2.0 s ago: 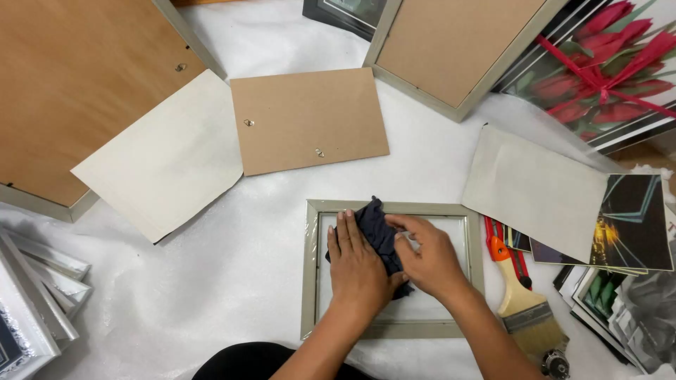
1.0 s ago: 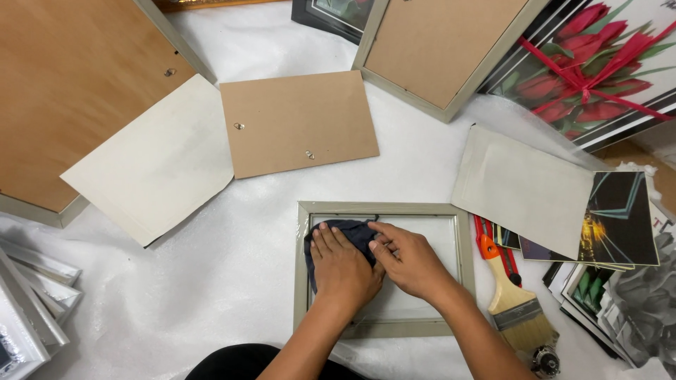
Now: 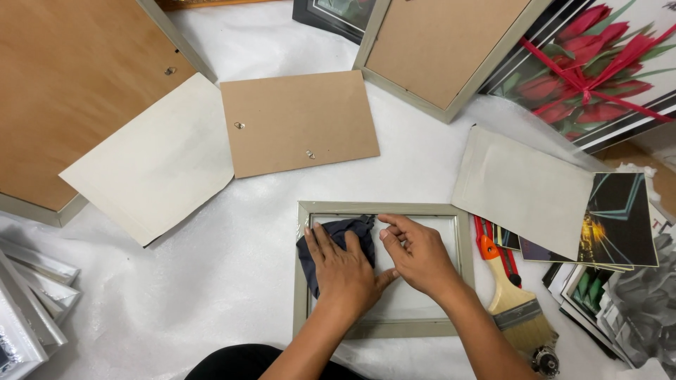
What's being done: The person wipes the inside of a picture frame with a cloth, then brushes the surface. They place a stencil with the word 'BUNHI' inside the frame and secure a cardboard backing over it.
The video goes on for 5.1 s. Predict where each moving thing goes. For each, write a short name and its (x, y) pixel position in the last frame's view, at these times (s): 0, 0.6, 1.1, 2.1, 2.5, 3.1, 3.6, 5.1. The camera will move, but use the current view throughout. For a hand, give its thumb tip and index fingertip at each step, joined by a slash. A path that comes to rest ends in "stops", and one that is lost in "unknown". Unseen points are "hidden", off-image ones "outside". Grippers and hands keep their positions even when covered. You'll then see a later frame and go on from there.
dark blue cloth: (338, 243) (346, 239) (363, 262) (408, 237) (398, 255) (396, 251) (401, 264) (426, 274)
left hand: (398, 268)/(341, 241) (397, 276)/(360, 243) (313, 210)/(308, 198) (328, 219)/(303, 199) (328, 220)/(298, 193) (332, 220)/(303, 194) (339, 215)/(316, 192) (339, 218)/(317, 196)
right hand: (384, 236)/(380, 220) (395, 230)/(383, 223) (366, 262)/(384, 235) (382, 248)/(436, 231) (363, 275)/(420, 251) (377, 265)/(431, 250) (461, 250)/(448, 250) (454, 310)/(463, 327)

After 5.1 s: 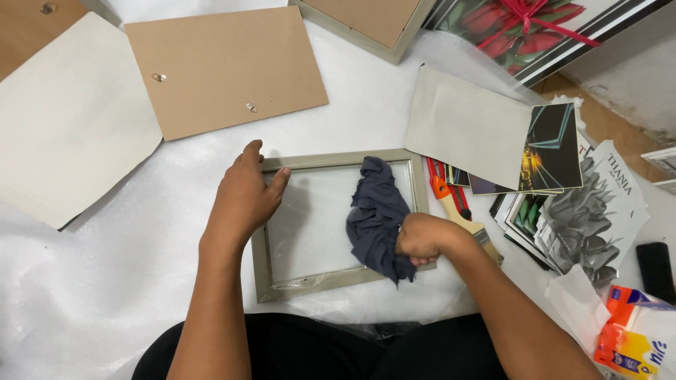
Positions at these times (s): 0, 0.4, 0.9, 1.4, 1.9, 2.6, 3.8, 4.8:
dark blue cloth: (378, 220) (361, 218) (349, 225) (347, 214) (347, 214) (347, 214) (347, 214) (376, 190)
small grey picture frame with glass: (341, 224) (341, 224) (343, 225) (342, 224) (348, 219) (341, 203) stops
left hand: (282, 171)/(255, 149) (282, 171)/(253, 150) (279, 171)/(250, 149) (276, 169)/(248, 148) (261, 205)/(238, 203) (258, 202)/(243, 200) (259, 199)/(248, 206) (363, 275)/(353, 269)
right hand: (406, 250)/(415, 264) (382, 240)/(384, 251) (370, 261)/(357, 263) (372, 286)/(377, 278) (375, 277)/(382, 276) (380, 229)/(379, 217) (363, 330)/(362, 295) (393, 235)/(377, 236)

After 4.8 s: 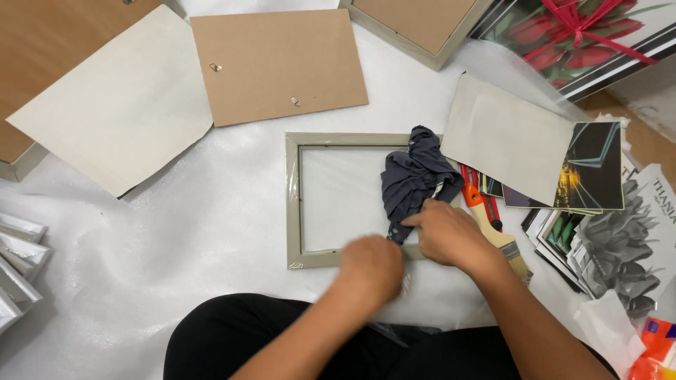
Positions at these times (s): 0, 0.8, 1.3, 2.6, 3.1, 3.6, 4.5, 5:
dark blue cloth: (416, 182) (414, 191) (397, 195) (353, 188) (344, 192) (384, 173) (378, 166) (412, 182)
left hand: (392, 266)/(382, 260) (416, 303)/(403, 279) (415, 307)/(402, 281) (419, 291)/(408, 282) (411, 287)/(402, 270) (343, 200)/(336, 206) (268, 133)/(244, 132) (279, 139)/(251, 134)
right hand: (425, 230)/(408, 231) (416, 240)/(402, 236) (403, 239)/(381, 237) (355, 220)/(336, 222) (345, 227)/(330, 232) (361, 227)/(356, 215) (320, 185)/(321, 166) (350, 171)/(361, 152)

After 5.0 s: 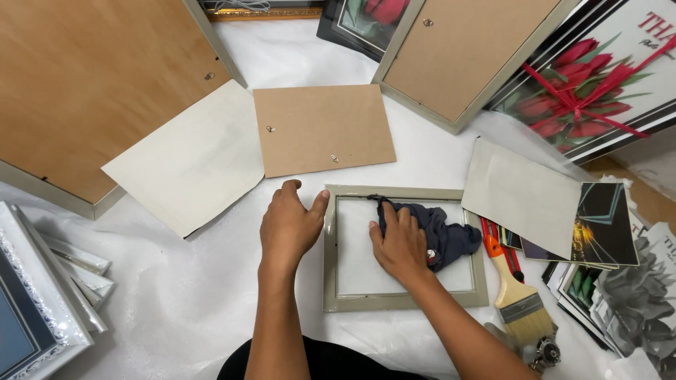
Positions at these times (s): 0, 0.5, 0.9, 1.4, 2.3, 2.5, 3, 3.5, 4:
dark blue cloth: (433, 234) (429, 237) (435, 243) (424, 244) (427, 232) (417, 243) (428, 248) (427, 245) (408, 240)
small grey picture frame with glass: (405, 248) (405, 250) (404, 253) (407, 258) (408, 261) (407, 259) (413, 258) stops
left hand: (320, 194)/(293, 189) (325, 195)/(297, 191) (342, 202)/(318, 191) (413, 263)/(407, 236) (401, 246)/(388, 225) (399, 247)/(387, 224) (408, 257)/(400, 241) (404, 247)/(398, 236) (370, 220)/(357, 209)
right hand: (375, 224)/(384, 207) (364, 226)/(376, 210) (397, 252)/(394, 232) (423, 252)/(423, 227) (410, 261)/(437, 223) (397, 275)/(422, 234) (444, 244)/(437, 217) (463, 282)/(456, 281) (431, 276)/(425, 274)

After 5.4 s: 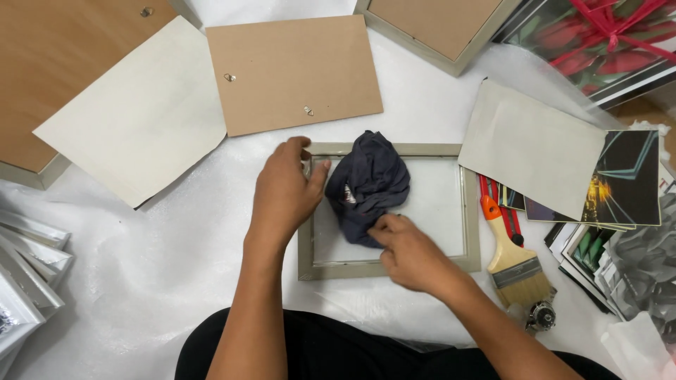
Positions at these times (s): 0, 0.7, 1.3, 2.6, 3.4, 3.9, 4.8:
dark blue cloth: (368, 188) (339, 199) (336, 187) (337, 186) (365, 187) (372, 184) (391, 190)
left hand: (325, 164)/(305, 145) (312, 233)/(319, 184) (364, 217)/(325, 186) (303, 168)/(287, 147) (357, 214)/(358, 185) (353, 210)/(356, 186) (320, 184)/(315, 166)
right hand: (388, 252)/(369, 236) (391, 228)/(379, 212) (390, 231)/(378, 214) (340, 274)/(312, 251) (403, 226)/(398, 221) (379, 226)/(374, 199) (401, 215)/(404, 207)

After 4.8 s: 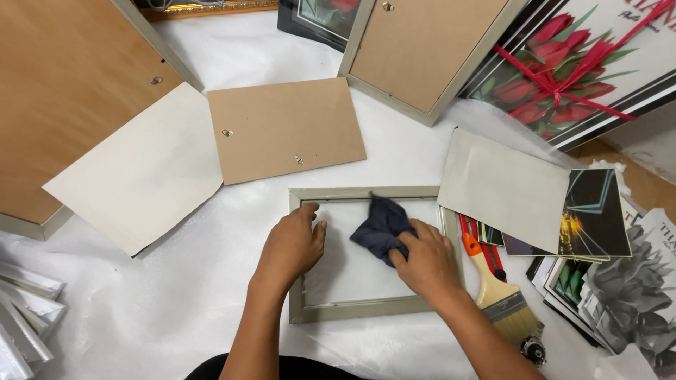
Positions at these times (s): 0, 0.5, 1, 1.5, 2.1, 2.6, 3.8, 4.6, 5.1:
dark blue cloth: (384, 230) (402, 232) (417, 249) (418, 245) (404, 251) (401, 254) (360, 239) (372, 260) (394, 256)
left hand: (317, 226)/(312, 210) (321, 229)/(316, 213) (322, 232)/(316, 214) (325, 237)/(320, 221) (318, 233)/(313, 219) (334, 231)/(333, 216) (355, 265)/(336, 239) (301, 227)/(280, 212) (306, 226)/(278, 210)
right hand: (395, 254)/(398, 246) (397, 246)/(408, 232) (419, 229)/(429, 213) (419, 226)/(439, 203) (414, 235)/(422, 211) (407, 238)/(409, 210) (402, 218)/(393, 226) (364, 272)/(373, 240) (371, 269)/(395, 237)

